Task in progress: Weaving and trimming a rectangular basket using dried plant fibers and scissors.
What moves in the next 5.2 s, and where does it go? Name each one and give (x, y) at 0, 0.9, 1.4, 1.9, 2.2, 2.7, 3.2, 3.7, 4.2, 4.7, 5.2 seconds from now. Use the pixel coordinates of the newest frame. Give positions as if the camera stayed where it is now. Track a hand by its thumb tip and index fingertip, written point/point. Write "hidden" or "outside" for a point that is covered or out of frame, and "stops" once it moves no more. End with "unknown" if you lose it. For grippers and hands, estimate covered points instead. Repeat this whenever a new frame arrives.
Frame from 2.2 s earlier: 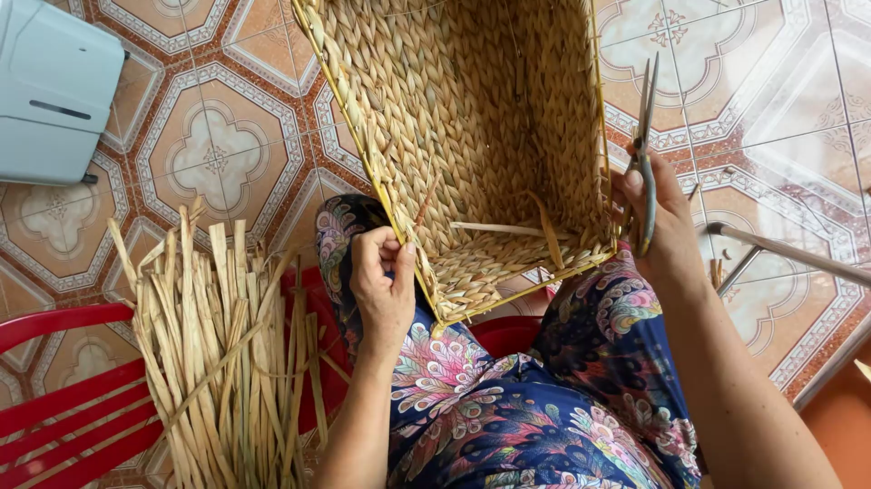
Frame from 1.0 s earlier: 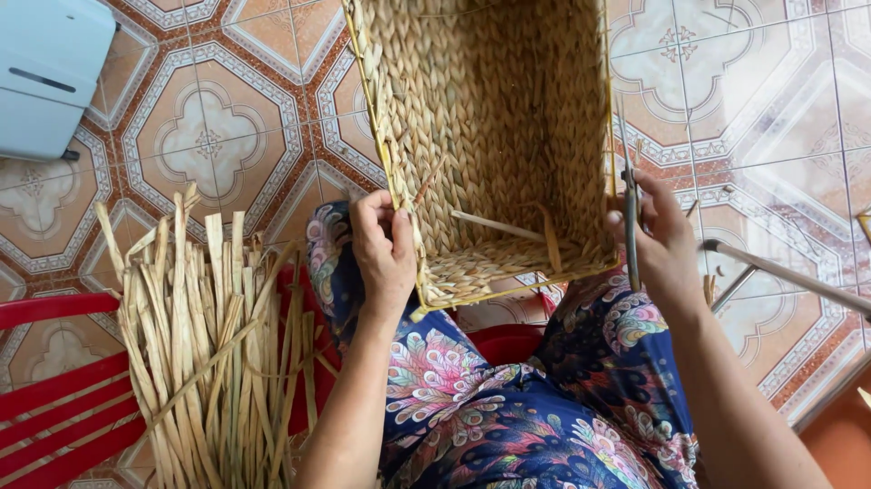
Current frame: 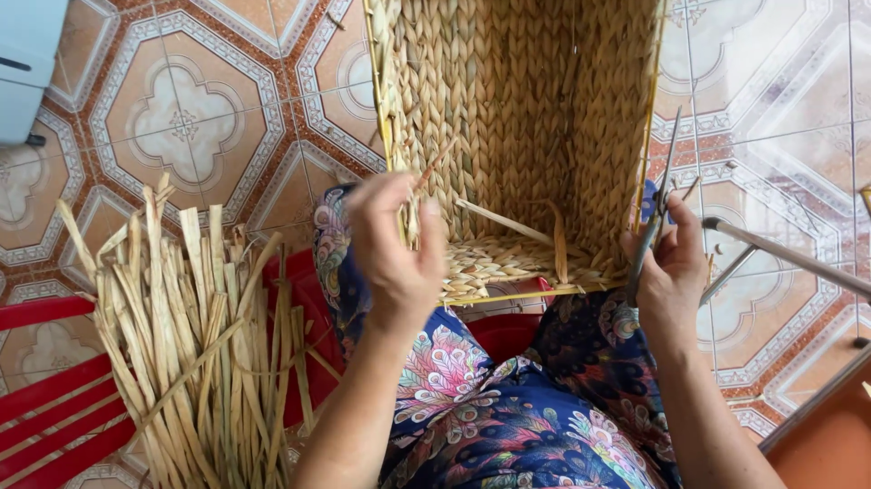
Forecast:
rectangular woven basket: (510, 143) (515, 139) (514, 147) (523, 150) (528, 148) (526, 146) (522, 134) (521, 126) (520, 133) (525, 147) (520, 149)
metal scissors: (659, 211) (641, 299) (668, 280) (623, 279) (611, 280) (616, 288) (737, 262) (641, 211) (646, 218) (650, 238) (665, 231)
trimmed pair of dried fiber strands: (559, 242) (572, 200) (560, 209) (567, 225) (561, 216) (571, 214) (538, 186) (537, 193) (17, 467) (169, 361) (169, 361)
left hand: (432, 191)/(415, 176) (572, 248)/(561, 246) (551, 247)/(548, 236) (564, 245)/(564, 239) (566, 245)/(573, 245) (569, 237)/(581, 238) (554, 214)/(542, 212) (540, 234)/(542, 227) (2, 467)/(33, 452) (324, 244)/(259, 194) (408, 191)/(378, 137)
right hand: (628, 235)/(661, 196) (647, 336)/(637, 284) (669, 345)/(662, 264) (634, 334)/(634, 266) (606, 324)/(631, 283) (611, 310)/(627, 279) (720, 302)/(718, 251) (611, 231)/(649, 197) (616, 232)/(654, 202) (624, 244)/(661, 222) (634, 251)/(676, 218)

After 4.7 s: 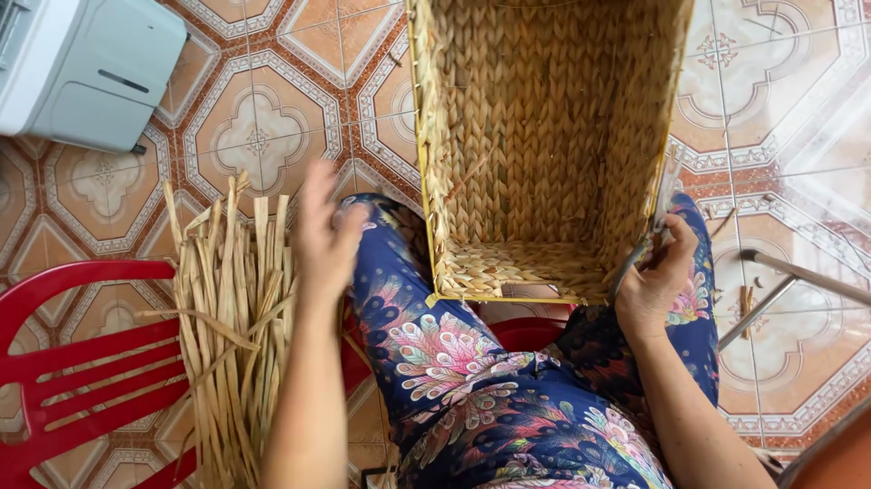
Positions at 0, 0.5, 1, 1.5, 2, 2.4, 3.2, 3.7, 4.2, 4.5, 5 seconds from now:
rectangular woven basket: (544, 147) (538, 144) (535, 157) (533, 162) (543, 186) (550, 186) (551, 181) (551, 182) (541, 180) (541, 180) (546, 193)
metal scissors: (653, 234) (665, 225) (664, 238) (670, 321) (658, 327) (578, 312) (563, 301) (560, 297) (638, 290) (721, 339) (698, 348)
left hand: (363, 208)/(316, 162) (438, 173)/(418, 126) (440, 196)/(421, 156) (510, 230)/(522, 213) (531, 286)/(532, 293) (517, 273)/(521, 280) (529, 286)/(522, 280) (515, 277)/(521, 283) (520, 243)/(523, 241) (560, 265)/(569, 272) (593, 308)/(589, 302)
right hand: (630, 240)/(663, 219) (637, 243)/(676, 212) (635, 255)/(668, 226) (677, 365)/(684, 305) (687, 387)/(672, 323) (595, 343)/(593, 302) (567, 332)/(569, 294) (558, 316)/(560, 282) (653, 331)/(649, 284) (758, 409)/(732, 334) (728, 411)/(713, 345)

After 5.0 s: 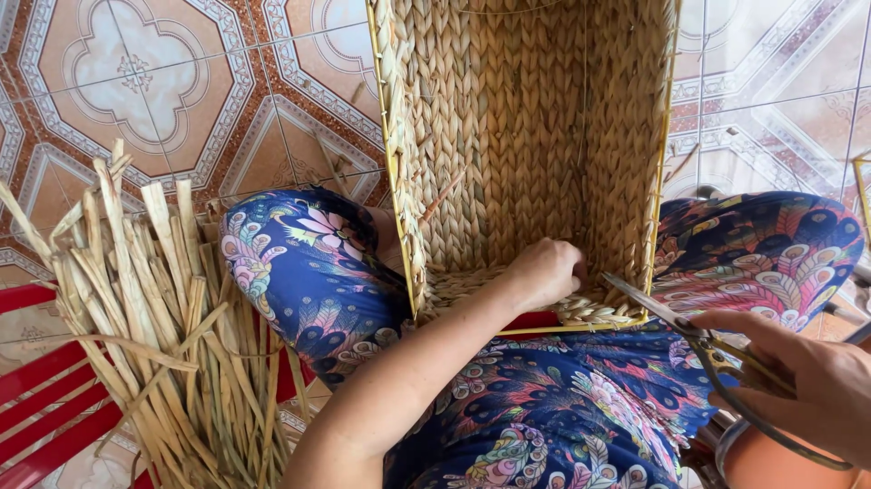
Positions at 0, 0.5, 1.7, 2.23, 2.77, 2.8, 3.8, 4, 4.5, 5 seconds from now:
rectangular woven basket: (524, 160) (522, 156) (540, 156) (535, 159) (541, 155) (541, 155) (531, 150) stops
metal scissors: (687, 329) (682, 323) (544, 318) (559, 331) (536, 328) (536, 328) (582, 304) (587, 301) (586, 315) (541, 326)
left hand: (575, 283)/(571, 275) (553, 246)/(548, 249) (469, 246)/(467, 248) (452, 288)/(453, 288) (448, 287)/(452, 288) (449, 287)/(453, 288) (446, 282)/(447, 284) (444, 274)/(446, 278) (447, 299)/(464, 301) (453, 297)/(458, 299)
right hand: (716, 397)/(702, 324) (698, 386)/(697, 316) (556, 343)/(534, 298) (579, 385)/(549, 310) (562, 359)/(524, 306) (563, 359)/(525, 306) (586, 338)/(572, 283) (598, 329)/(575, 278) (596, 352)/(581, 294) (569, 361)/(530, 304)

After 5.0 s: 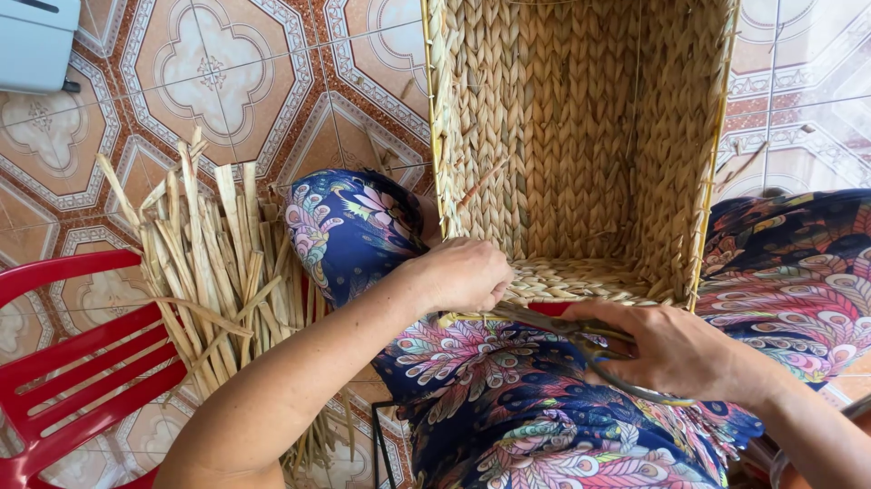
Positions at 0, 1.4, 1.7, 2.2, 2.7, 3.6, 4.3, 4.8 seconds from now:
rectangular woven basket: (574, 152) (575, 151) (566, 147) (623, 112) (567, 151) (540, 156) (537, 166) (536, 176)
metal scissors: (572, 330) (697, 330) (738, 325) outside (854, 14) (804, 281) (776, 259) (734, 275)
left hand: (485, 296)/(489, 299) outside outside (338, 178)/(337, 155) (382, 272)/(369, 249) (697, 248)/(689, 243) (626, 210)/(660, 203) (642, 220)/(641, 217)
right hand: (598, 367)/(562, 308) (670, 353)/(707, 314) (714, 342)/(728, 307) outside (812, 74)/outside (814, 338)/(817, 270) (783, 330)/(793, 250) (737, 293)/(755, 245)

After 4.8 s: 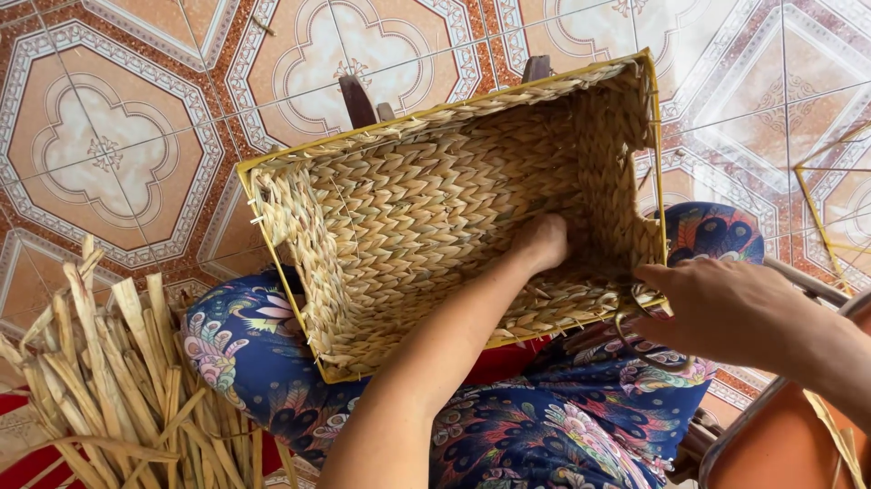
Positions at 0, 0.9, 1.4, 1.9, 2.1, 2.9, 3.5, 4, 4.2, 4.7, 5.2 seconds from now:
rectangular woven basket: (456, 215) (470, 220) (459, 213) (462, 209) (463, 210) (475, 211) stops
metal scissors: (633, 306) (599, 289) (646, 309) (617, 305) (616, 305) (629, 317) (594, 285) (580, 286) (628, 248) (670, 286) (600, 296)
left hand: (559, 243)/(558, 240) (555, 233)/(555, 230) (538, 299)/(538, 286) (541, 278)/(536, 283) (543, 276)/(539, 281) (532, 296)/(524, 293) (501, 291)/(497, 285) (484, 246)/(478, 245) (485, 252)/(496, 250) (537, 278)/(532, 279) (537, 274)/(525, 276)
right hand: (637, 327)/(646, 273) (603, 288)/(622, 285) (673, 358)/(650, 294) (637, 334)/(620, 296) (632, 335)/(614, 297) (641, 361)/(626, 306) (599, 328)/(589, 272) (589, 305)/(575, 271) (638, 300)/(634, 243) (688, 353)/(678, 275) (610, 337)/(597, 290)

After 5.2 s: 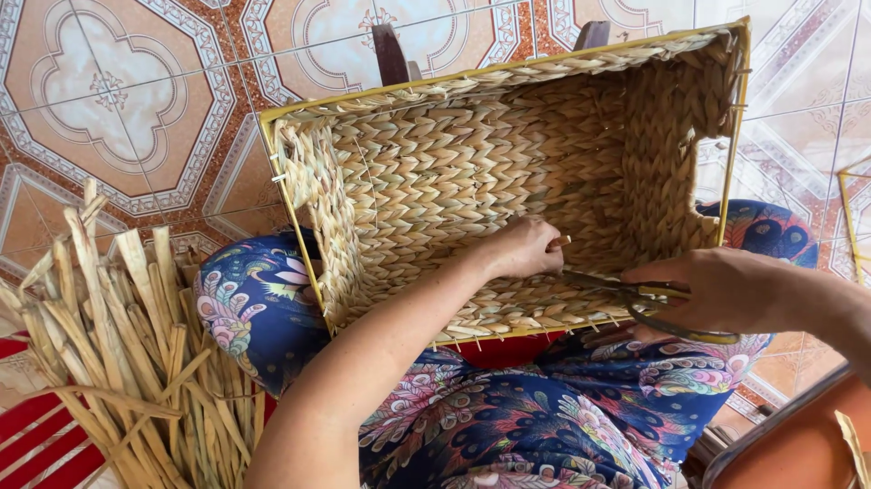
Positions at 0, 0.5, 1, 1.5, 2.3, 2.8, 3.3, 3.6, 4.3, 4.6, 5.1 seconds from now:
rectangular woven basket: (506, 193) (512, 193) (504, 193) (514, 192) (522, 183) (521, 181) (519, 185) (515, 185) (521, 185) stops
metal scissors: (630, 291) (666, 264) (636, 278) (642, 282) (571, 271) (561, 267) (625, 253) (635, 247) (581, 273) (570, 271) (593, 260)
left hand: (559, 260)/(546, 262) (559, 245)/(559, 241) (569, 233)/(569, 240) (561, 209)/(560, 220) (482, 235)/(496, 233) (489, 233)/(497, 230) (501, 249)/(531, 247) (512, 248)/(522, 246) (512, 251)/(510, 253) (511, 246)/(510, 251) (477, 248)/(493, 251)
right hand: (637, 334)/(626, 284) (678, 324)/(670, 261) (638, 319)/(641, 266) (656, 301)/(644, 271) (574, 301)/(562, 255) (602, 270)/(570, 283) (640, 274)/(630, 237) (647, 277)/(643, 233) (598, 299)/(586, 260) (595, 295)/(579, 278) (604, 289)/(585, 250)

